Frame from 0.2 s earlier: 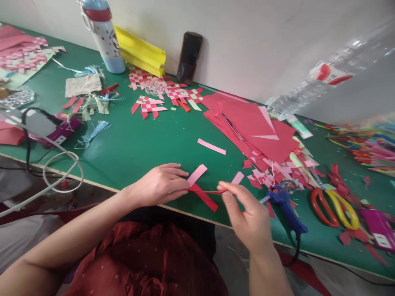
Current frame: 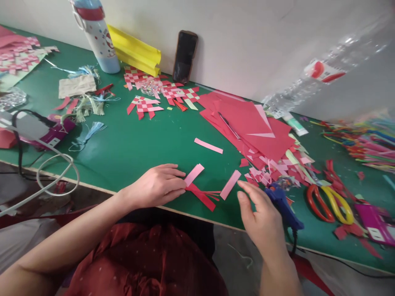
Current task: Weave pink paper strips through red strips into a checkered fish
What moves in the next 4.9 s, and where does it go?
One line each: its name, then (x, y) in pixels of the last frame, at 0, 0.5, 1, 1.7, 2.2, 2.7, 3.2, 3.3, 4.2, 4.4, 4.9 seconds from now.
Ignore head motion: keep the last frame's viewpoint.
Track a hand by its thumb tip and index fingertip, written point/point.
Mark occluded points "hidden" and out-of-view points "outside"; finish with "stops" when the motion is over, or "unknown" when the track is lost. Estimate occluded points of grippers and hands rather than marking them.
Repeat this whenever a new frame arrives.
folded pink paper strip: (230, 184) (228, 207) (226, 197) (234, 196) (237, 187) (236, 190) (242, 196) (237, 190) (194, 158) (196, 158) (207, 157)
right hand: (239, 195)/(236, 183) (224, 223)/(219, 215) (226, 212)/(225, 208) (231, 215)/(233, 211) (235, 205)/(247, 195) (238, 205)/(241, 203) (246, 201)/(241, 197) (242, 197)/(239, 192) (202, 171)/(201, 172) (205, 168)/(203, 167) (214, 169)/(213, 168)

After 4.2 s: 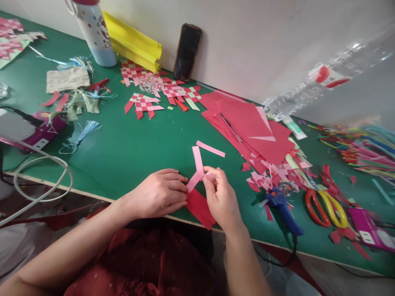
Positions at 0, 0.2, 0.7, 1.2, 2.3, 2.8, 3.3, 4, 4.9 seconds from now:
folded pink paper strip: (200, 167) (202, 167) (213, 167) (213, 166) (234, 172) (232, 171) (232, 171) (224, 196) (242, 159)
right hand: (205, 178)/(203, 178) (208, 174)/(205, 172) (218, 176)/(216, 174) (217, 176)/(216, 175) (233, 187)/(228, 184) (230, 187)/(228, 186) (231, 186)/(226, 185) (214, 201)/(210, 197) (231, 177)/(252, 162)

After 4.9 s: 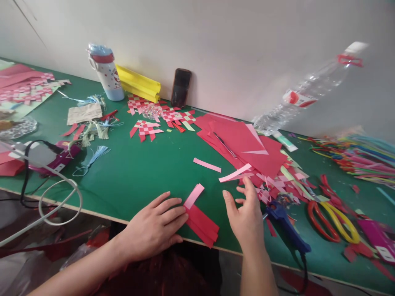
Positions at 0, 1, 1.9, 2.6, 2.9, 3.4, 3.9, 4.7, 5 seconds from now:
red and pink woven paper strips: (197, 218) (193, 212) (193, 214) (192, 213) (192, 213) (193, 214) (192, 215) (194, 211) (193, 214)
right hand: (226, 191)/(244, 175) (197, 214)/(194, 205) (202, 203)/(196, 193) (202, 200)/(186, 198) (201, 202)/(184, 201) (201, 215)/(198, 206) (202, 218)/(196, 208) (201, 225)/(195, 218) (202, 225)/(197, 221)

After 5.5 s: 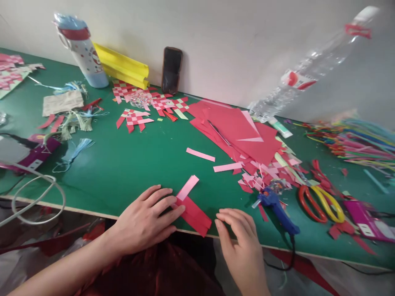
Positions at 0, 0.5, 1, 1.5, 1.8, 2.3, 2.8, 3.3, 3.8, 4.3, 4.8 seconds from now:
left hand: (174, 225)/(185, 209) (174, 224)/(185, 212) (175, 225)/(185, 211) (176, 225)/(185, 210) (175, 224)/(184, 209) (175, 224)/(178, 211) (177, 227)/(183, 201) (192, 239)/(193, 203) (191, 239)/(193, 206) (176, 237)/(181, 217) (169, 241)/(178, 224)
right hand: (219, 221)/(217, 217) (206, 204)/(207, 200) (194, 199)/(197, 194) (198, 197)/(197, 195) (215, 192)/(204, 191) (190, 207)/(189, 197) (199, 191)/(194, 180) (194, 185)/(193, 176) stops

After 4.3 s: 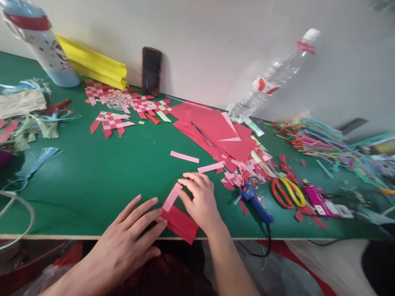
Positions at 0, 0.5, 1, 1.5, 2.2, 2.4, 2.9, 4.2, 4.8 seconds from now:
red and pink woven paper strips: (176, 217) (175, 218) (172, 216) (169, 215) (170, 217) (172, 217) (166, 215) stops
left hand: (163, 245)/(168, 223) (155, 252)/(165, 232) (155, 241)/(164, 226) (153, 241)/(165, 227) (151, 251)/(165, 232) (155, 244)/(167, 229) (153, 235)/(166, 223) (154, 237)/(167, 224) (153, 231)/(168, 222)
right hand: (179, 188)/(178, 182) (179, 188)/(178, 181) (189, 214)/(180, 207) (184, 217)/(175, 210) (183, 216)/(175, 209) (188, 217)/(179, 210) (174, 208)/(158, 202) (180, 212)/(175, 207) (171, 219)/(171, 213)

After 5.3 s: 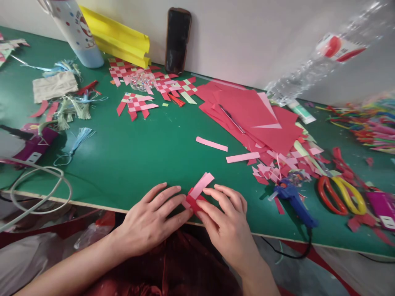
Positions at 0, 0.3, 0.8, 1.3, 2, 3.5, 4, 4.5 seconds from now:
red and pink woven paper strips: (195, 202) (198, 204) (198, 205) (196, 205) (195, 203) (204, 209) (201, 208) (198, 205)
left hand: (179, 219)/(193, 211) (178, 218)/(192, 212) (178, 219)/(192, 212) (179, 217)/(193, 211) (179, 216)/(193, 211) (193, 209)/(192, 209) (191, 210)/(193, 206) (189, 237)/(192, 209)
right hand: (200, 206)/(196, 203) (209, 202)/(204, 197) (213, 202)/(205, 199) (205, 190)/(191, 192) (204, 202)/(198, 194) (225, 210)/(219, 203) (212, 223)/(206, 215) (206, 198)/(205, 198)

